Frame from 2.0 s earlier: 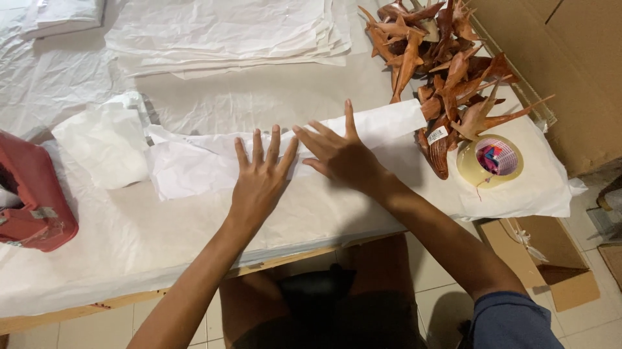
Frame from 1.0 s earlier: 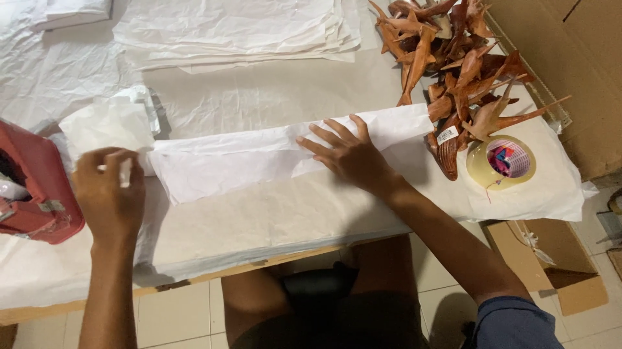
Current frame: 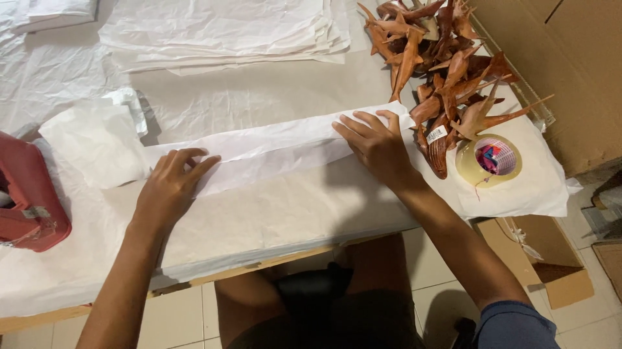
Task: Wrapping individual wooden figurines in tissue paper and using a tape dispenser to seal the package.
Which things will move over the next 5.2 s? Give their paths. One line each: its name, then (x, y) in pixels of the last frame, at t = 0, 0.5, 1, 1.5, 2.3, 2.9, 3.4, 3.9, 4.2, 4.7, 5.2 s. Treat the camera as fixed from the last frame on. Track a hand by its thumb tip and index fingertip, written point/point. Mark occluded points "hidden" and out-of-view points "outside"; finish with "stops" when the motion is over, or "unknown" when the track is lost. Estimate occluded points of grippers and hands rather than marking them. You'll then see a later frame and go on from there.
white tissue paper wrapping sheet: (280, 149) (279, 148) (277, 150) (280, 149) (283, 140) (282, 130) (284, 131) (282, 131) (282, 133) (279, 130) (273, 133)
left hand: (195, 171)/(216, 159) (243, 164)/(245, 143) (292, 156)/(307, 135) (292, 159)/(308, 136) (277, 107)/(289, 101) (278, 134)/(271, 119) (255, 162)/(266, 139) (258, 154)/(265, 142) (259, 150)/(261, 132) (232, 136)/(236, 117) (283, 160)/(288, 134)
right hand: (345, 137)/(336, 129) (346, 137)/(336, 127) (378, 142)/(386, 117) (354, 152)/(352, 138) (309, 152)/(305, 135) (303, 136)/(303, 114) (333, 178)/(334, 174) (332, 177)/(331, 174) (328, 171)/(328, 165) (317, 115)/(320, 111) (327, 111)/(330, 114)

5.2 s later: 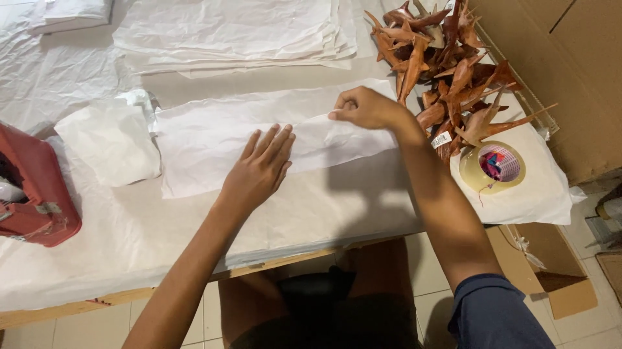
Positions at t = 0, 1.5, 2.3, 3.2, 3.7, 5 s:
white tissue paper wrapping sheet: (282, 136) (289, 149) stops
left hand: (291, 162)/(296, 137) (287, 164)/(293, 146) (237, 166)/(248, 146) (293, 161)/(305, 137) stops
right hand: (335, 115)/(337, 118) (300, 141)/(296, 134) (312, 152)/(296, 144) (335, 158)/(319, 144) (381, 171)/(390, 160) (348, 117)/(364, 118)

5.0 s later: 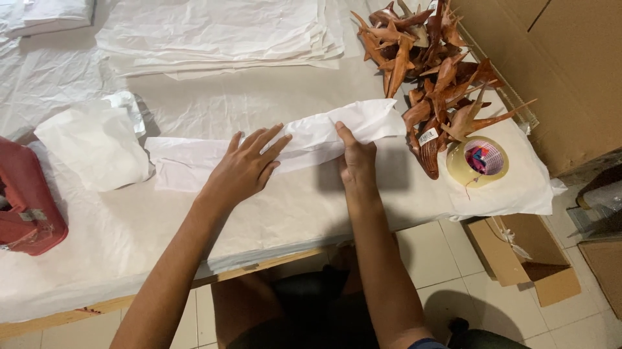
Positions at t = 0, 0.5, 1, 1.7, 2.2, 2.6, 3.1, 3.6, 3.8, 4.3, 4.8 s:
white tissue paper wrapping sheet: (279, 150) (277, 150) (278, 152) (278, 151) (278, 150) (251, 156) (245, 160) (239, 154) stops
left hand: (278, 162)/(292, 138) (280, 165)/(296, 135) (307, 164)/(334, 126) (305, 165)/(335, 130) (305, 165)/(333, 129) (308, 164)/(317, 138) (274, 165)/(269, 138) (262, 162)/(253, 130) (262, 162)/(254, 131) (256, 166)/(250, 134) (230, 179)/(219, 153)
right hand: (334, 116)/(351, 117) (348, 123)/(360, 122) (367, 114)/(365, 114) (418, 114)/(402, 107) (376, 117)/(378, 114) (327, 143)/(312, 109) (308, 152)/(284, 124) (291, 157)/(270, 136) (278, 173)/(267, 141) (281, 162)/(265, 137) (286, 158)/(273, 133)

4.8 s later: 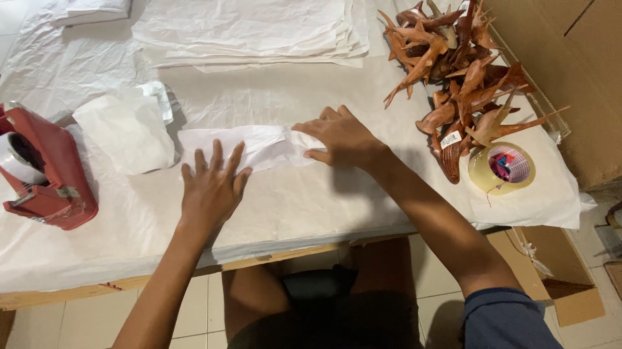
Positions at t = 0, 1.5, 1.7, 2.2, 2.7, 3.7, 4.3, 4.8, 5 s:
white tissue paper wrapping sheet: (258, 148) (257, 156) (261, 158) (263, 157) (261, 156) (269, 153) (270, 152) (300, 140) (301, 140)
left hand: (250, 170)/(241, 144) (205, 151)/(207, 149) (204, 166)/(212, 162) (207, 167)/(204, 172) (217, 168)/(189, 172) (200, 151)/(188, 160) (212, 147)/(209, 148) (291, 161)/(286, 121) (293, 160)/(290, 122)
right hand: (306, 154)/(294, 128) (321, 161)/(312, 138) (322, 161)/(312, 138) (321, 162)/(311, 137) (320, 160)/(309, 135) (309, 157)/(289, 141) (311, 155)/(282, 151) (308, 158)/(301, 160) (305, 159)/(304, 159)

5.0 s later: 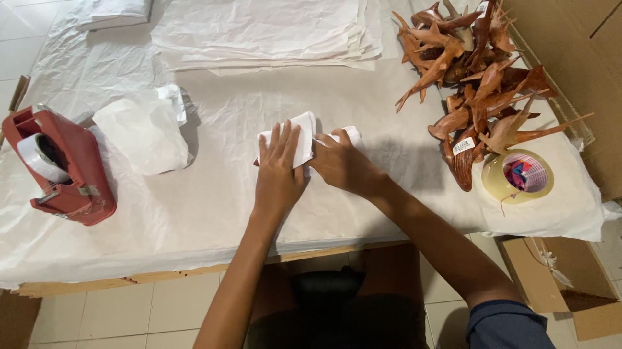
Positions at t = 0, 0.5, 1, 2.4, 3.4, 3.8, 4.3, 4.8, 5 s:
white tissue paper wrapping sheet: (308, 144) (289, 151) (286, 152) (304, 151) (301, 151) (307, 151) (306, 152) (301, 152) (299, 151)
left hand: (299, 164)/(297, 127) (256, 157)/(247, 147) (244, 161)/(222, 142) (299, 174)/(288, 134) (294, 165)/(297, 137) (295, 171)/(296, 137) (289, 174)/(288, 138) (284, 176)/(276, 134) (283, 176)/(273, 130)
right hand: (312, 163)/(312, 163) (310, 161)/(289, 153) (312, 160)/(288, 150) (301, 162)/(294, 139) (302, 161)/(298, 139) (305, 158)/(297, 145) (307, 163)/(295, 151) (302, 163)/(297, 154) (299, 163)/(294, 154)

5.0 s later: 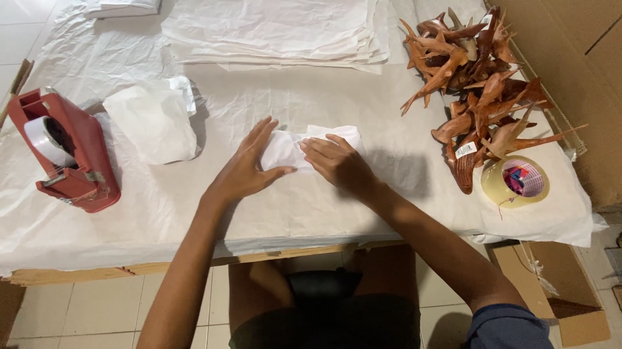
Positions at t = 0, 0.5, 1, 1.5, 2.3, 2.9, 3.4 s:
white tissue paper wrapping sheet: (308, 148) (295, 158) (285, 164) (284, 156) (280, 157) (276, 158) (275, 161)
strip of clear tape: hidden hidden hidden hidden (45, 169) (40, 182) (47, 184)
left hand: (293, 172)/(284, 127) (285, 159)/(287, 145) (273, 158)/(269, 155) (266, 161)/(269, 147) (262, 162)/(259, 148) (258, 161)/(257, 149) (257, 163)/(257, 150)
right hand: (307, 161)/(302, 152) (282, 133)/(275, 132) (199, 129)/(189, 130) (60, 165)/(83, 166) (40, 172)/(59, 176) (35, 195)/(48, 197) (45, 188)/(59, 205)

